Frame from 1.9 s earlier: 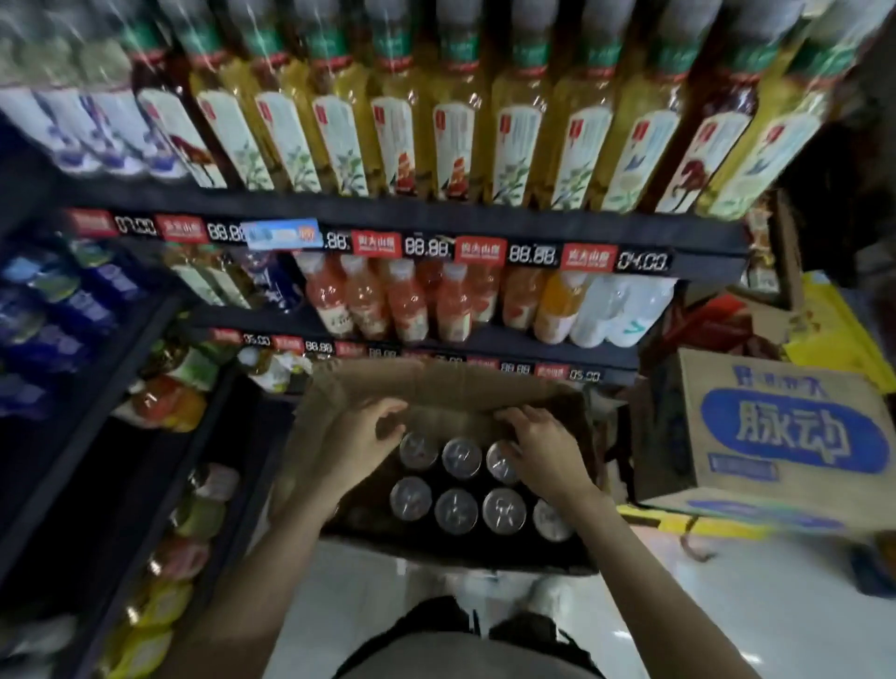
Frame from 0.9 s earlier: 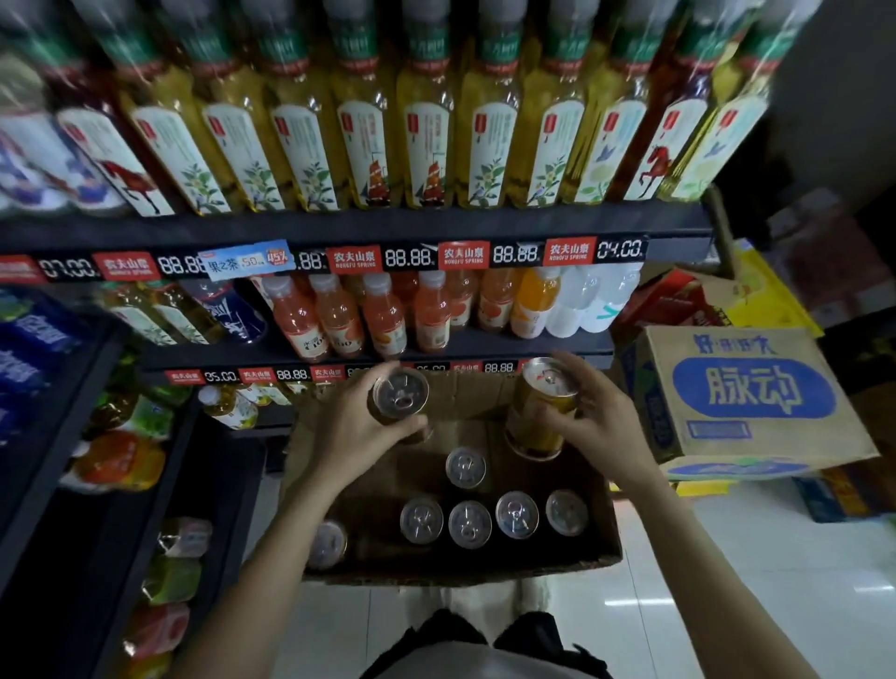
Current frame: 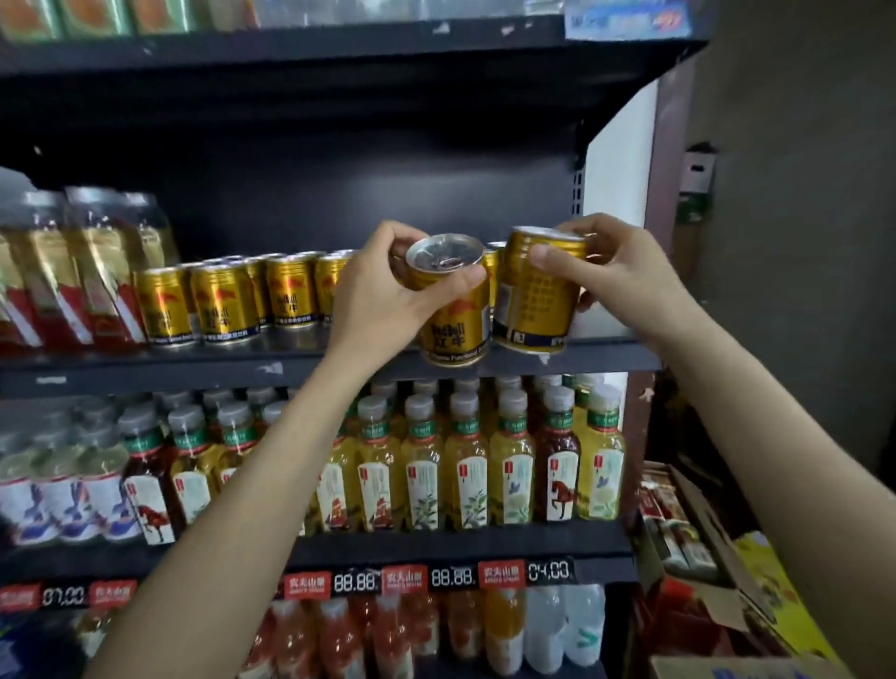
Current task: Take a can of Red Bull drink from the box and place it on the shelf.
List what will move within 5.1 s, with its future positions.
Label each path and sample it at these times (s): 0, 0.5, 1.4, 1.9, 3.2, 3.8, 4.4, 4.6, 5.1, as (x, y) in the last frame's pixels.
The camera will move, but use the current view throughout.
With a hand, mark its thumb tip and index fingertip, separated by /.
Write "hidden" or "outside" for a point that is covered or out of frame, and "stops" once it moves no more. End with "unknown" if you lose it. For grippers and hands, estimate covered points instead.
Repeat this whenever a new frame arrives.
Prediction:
gold Red Bull can: (449, 300) (435, 284) (372, 301) (290, 303) (279, 307) stops
gold Red Bull can: (538, 290) (499, 277) (419, 296) (336, 299) (325, 309) stops
gold Red Bull can: outside outside outside outside outside outside outside outside (379, 367)
gold Red Bull can: outside outside outside outside outside outside outside outside (502, 348)
left hand: (480, 267)/(436, 247) (452, 243)/(426, 235) (384, 301)/(376, 257) (297, 304)/(290, 260) (280, 641)/(290, 627) outside outside outside/(297, 628) (393, 307)/(378, 296)
right hand: (528, 246)/(545, 236) (481, 249)/(509, 231) (406, 297)/(437, 263) (316, 295)/(364, 267) (355, 669)/(346, 649) outside outside outside/(427, 607) (512, 306)/(504, 303)

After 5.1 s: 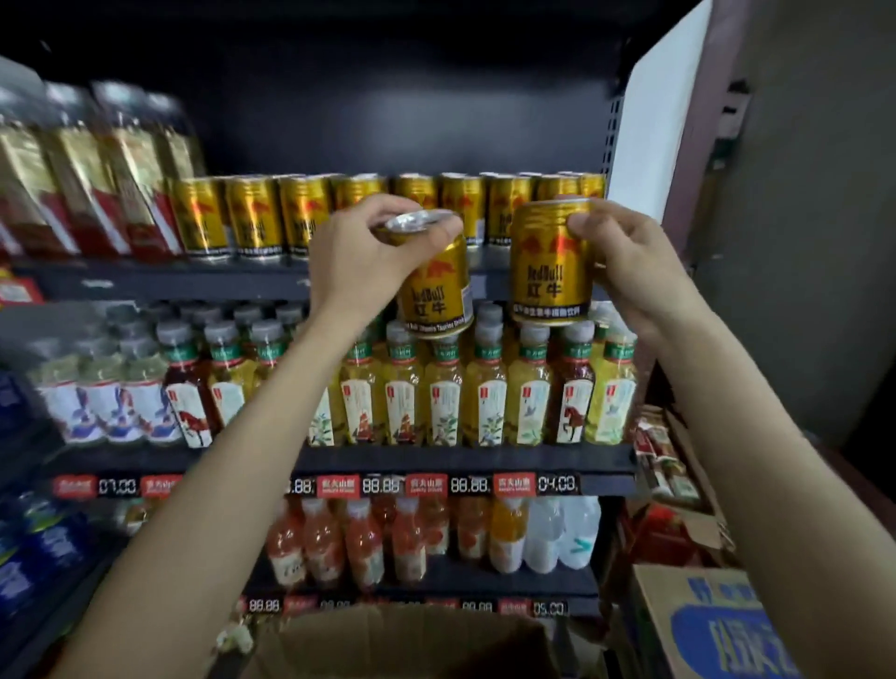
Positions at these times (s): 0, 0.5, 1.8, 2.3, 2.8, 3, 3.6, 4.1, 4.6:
gold Red Bull can: (433, 274) (455, 214) (415, 217) (418, 217) (411, 222) stops
gold Red Bull can: (550, 262) (510, 208) (465, 217) stops
gold Red Bull can: outside outside outside outside outside outside outside outside (473, 517)
gold Red Bull can: outside outside outside outside outside outside outside outside (557, 527)
left hand: (455, 213)/(430, 208) (487, 165)/(442, 166) (431, 240)/(409, 168) (428, 238)/(402, 157) (445, 362)/(450, 359) (439, 493)/(444, 488) outside outside (494, 512)/(467, 475)
right hand: (564, 221)/(554, 219) (518, 180)/(518, 176) (457, 222)/(498, 175) (458, 225)/(498, 177) (506, 364)/(502, 356) (505, 497)/(502, 493) outside outside (562, 514)/(565, 475)

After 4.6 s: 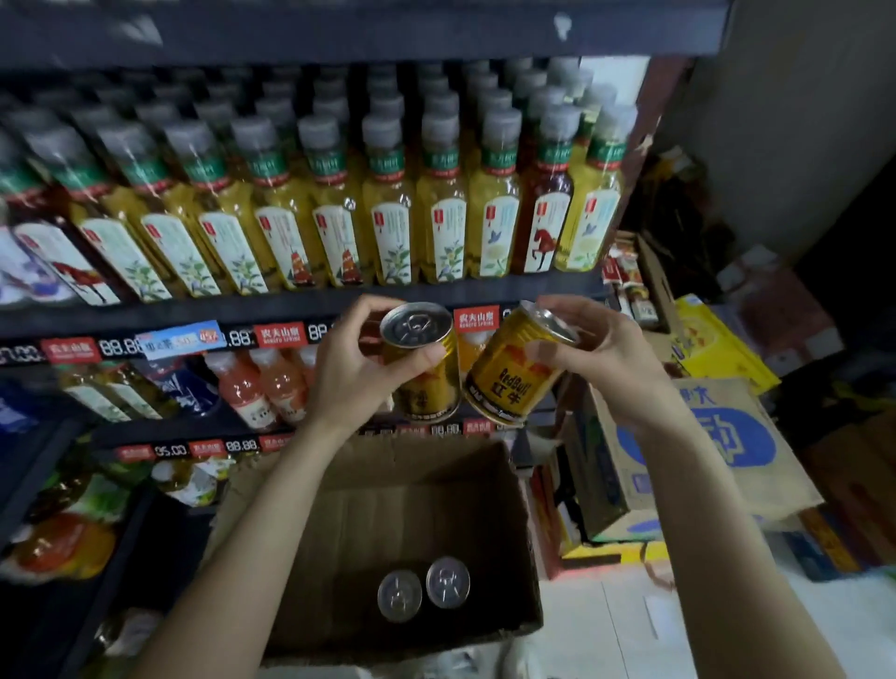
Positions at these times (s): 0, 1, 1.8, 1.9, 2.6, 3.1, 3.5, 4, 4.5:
gold Red Bull can: (421, 361) outside outside outside outside stops
gold Red Bull can: (519, 364) outside outside outside outside stops
gold Red Bull can: (399, 595) (399, 595) (399, 595) (399, 595) (399, 595) (399, 595) (403, 598) (390, 540) (518, 273)
gold Red Bull can: (448, 582) (448, 582) (448, 582) (448, 582) (448, 582) (448, 582) (442, 589) (457, 514) (610, 295)
left hand: (446, 354)/(415, 315) outside outside outside outside (377, 505)/(373, 482) (412, 638)/(403, 569) (410, 553)/(396, 496) (563, 283)/(511, 209)
right hand: (526, 350)/(531, 307) outside outside outside outside (462, 487)/(453, 474) (450, 622)/(444, 551) (440, 529)/(460, 475) (604, 272)/(614, 239)

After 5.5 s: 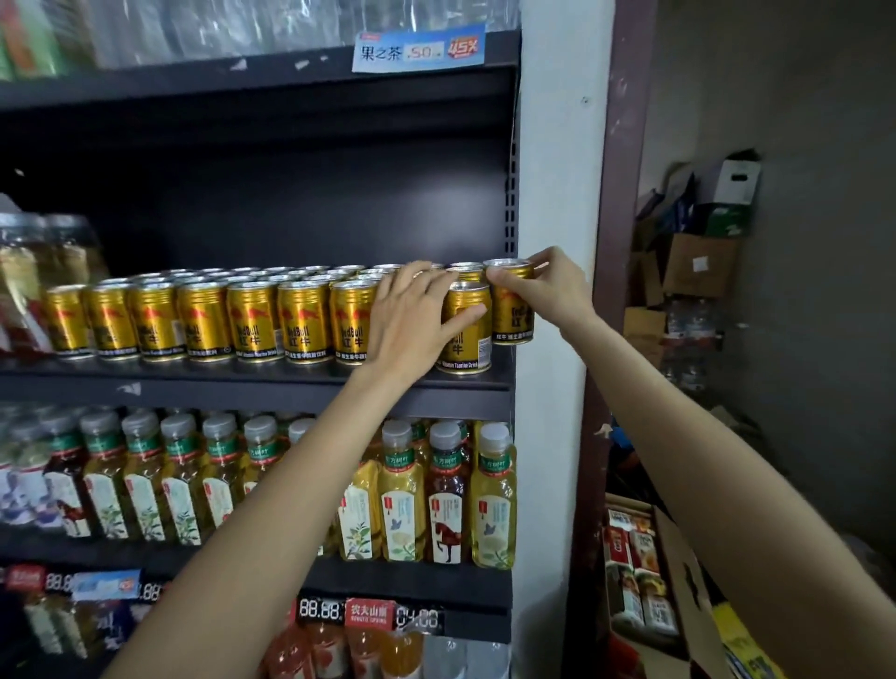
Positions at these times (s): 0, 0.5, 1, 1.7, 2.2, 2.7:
left hand: (485, 304)/(453, 265) (480, 337)/(452, 264) (483, 333)/(452, 264) (470, 343)/(450, 267) (474, 344)/(449, 273) (439, 354)/(427, 262)
right hand: (486, 266)/(527, 266) (501, 321)/(515, 286) (499, 318)/(505, 282) (480, 338)/(480, 291) (471, 337)/(481, 282) (470, 341)/(492, 272)

